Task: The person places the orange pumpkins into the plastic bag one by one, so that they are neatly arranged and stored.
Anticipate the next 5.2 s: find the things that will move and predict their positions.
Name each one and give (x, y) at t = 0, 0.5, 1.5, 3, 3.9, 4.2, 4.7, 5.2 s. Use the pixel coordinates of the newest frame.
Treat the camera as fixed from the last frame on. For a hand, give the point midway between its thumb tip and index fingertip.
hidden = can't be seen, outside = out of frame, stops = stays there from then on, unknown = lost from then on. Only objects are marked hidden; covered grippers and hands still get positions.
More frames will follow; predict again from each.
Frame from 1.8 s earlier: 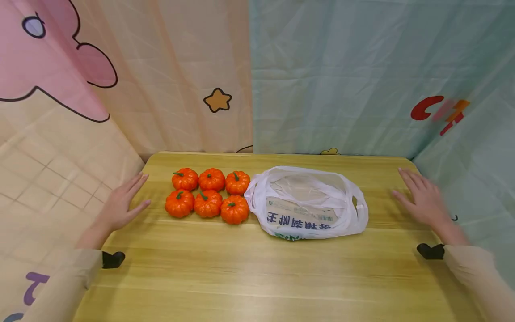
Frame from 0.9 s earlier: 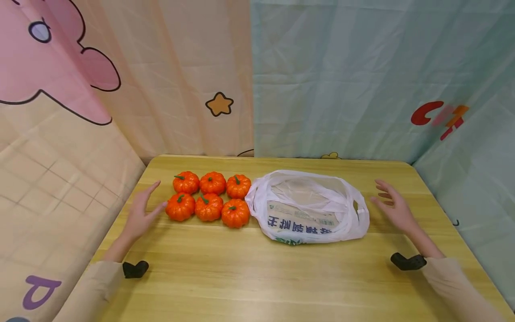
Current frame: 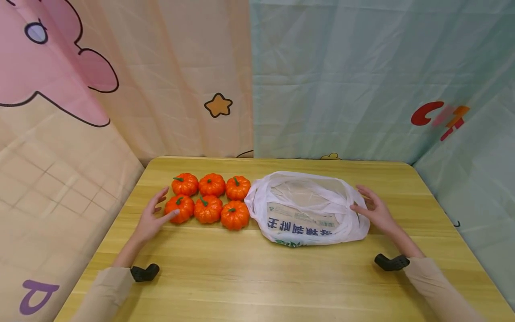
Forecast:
small orange pumpkin: (179, 209) (179, 209) (180, 208) (179, 209) (180, 205) (184, 203) (191, 198) (204, 195)
left hand: (169, 199) (174, 202) (177, 206) (177, 209) (177, 205) (182, 202) (188, 197) (202, 193)

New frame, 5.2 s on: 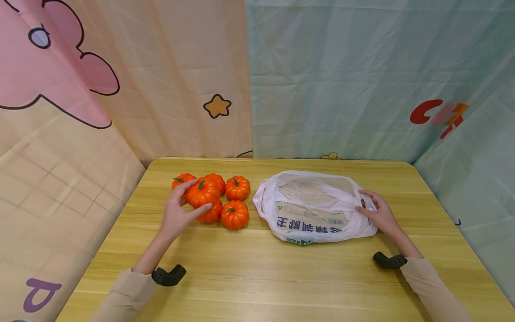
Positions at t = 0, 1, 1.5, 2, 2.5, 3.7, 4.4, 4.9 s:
small orange pumpkin: (203, 194) (241, 186) (258, 186) (276, 187) (294, 184) (329, 189) (335, 193) (337, 194)
left hand: (201, 193) (241, 186) (258, 185) (277, 186) (295, 182) (332, 188) (338, 192) (340, 192)

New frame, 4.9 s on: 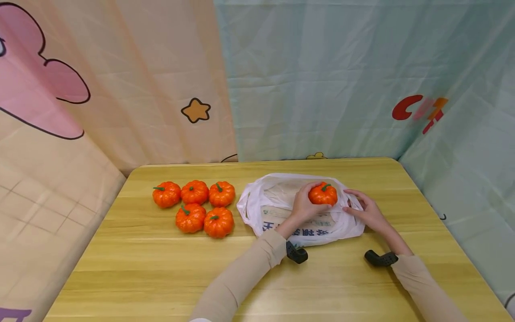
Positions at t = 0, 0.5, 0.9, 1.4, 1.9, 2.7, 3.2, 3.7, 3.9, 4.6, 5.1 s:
left hand: (326, 193) (327, 191) (326, 193) (321, 193) (322, 192) (318, 190) (311, 186) (294, 182) (288, 180) (258, 177) (230, 178)

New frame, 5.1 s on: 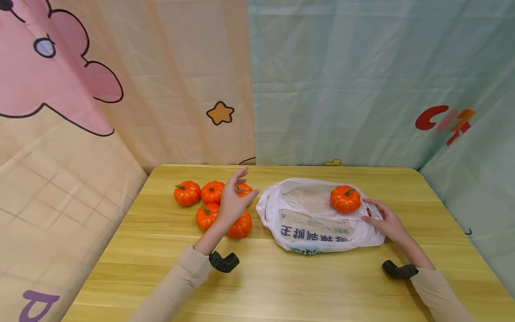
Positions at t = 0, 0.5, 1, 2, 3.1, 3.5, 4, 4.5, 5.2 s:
left hand: (252, 179) (228, 177) (199, 181) (175, 187) (182, 191) (182, 192) (179, 192) (178, 191) (185, 186)

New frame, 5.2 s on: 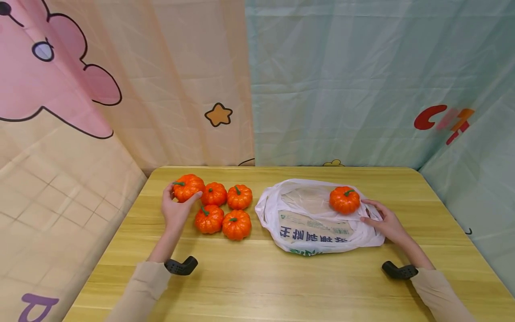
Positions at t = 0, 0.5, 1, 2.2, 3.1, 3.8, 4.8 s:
small orange pumpkin: (188, 188) (200, 186) (224, 182) (280, 192) (308, 196) (315, 197) (315, 197)
left hand: (184, 188) (195, 185) (220, 181) (278, 189) (306, 194) (316, 196) (314, 197)

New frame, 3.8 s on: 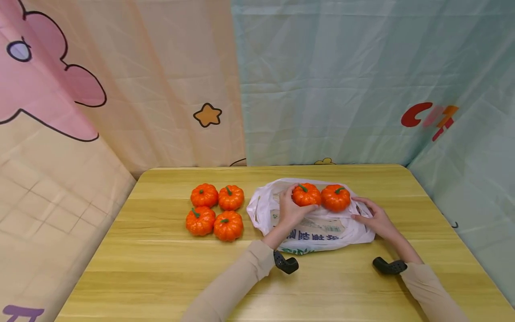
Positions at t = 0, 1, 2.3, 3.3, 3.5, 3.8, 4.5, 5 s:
left hand: (307, 195) (306, 196) (307, 196) (288, 190) (281, 188) (267, 185) (235, 186) (212, 189)

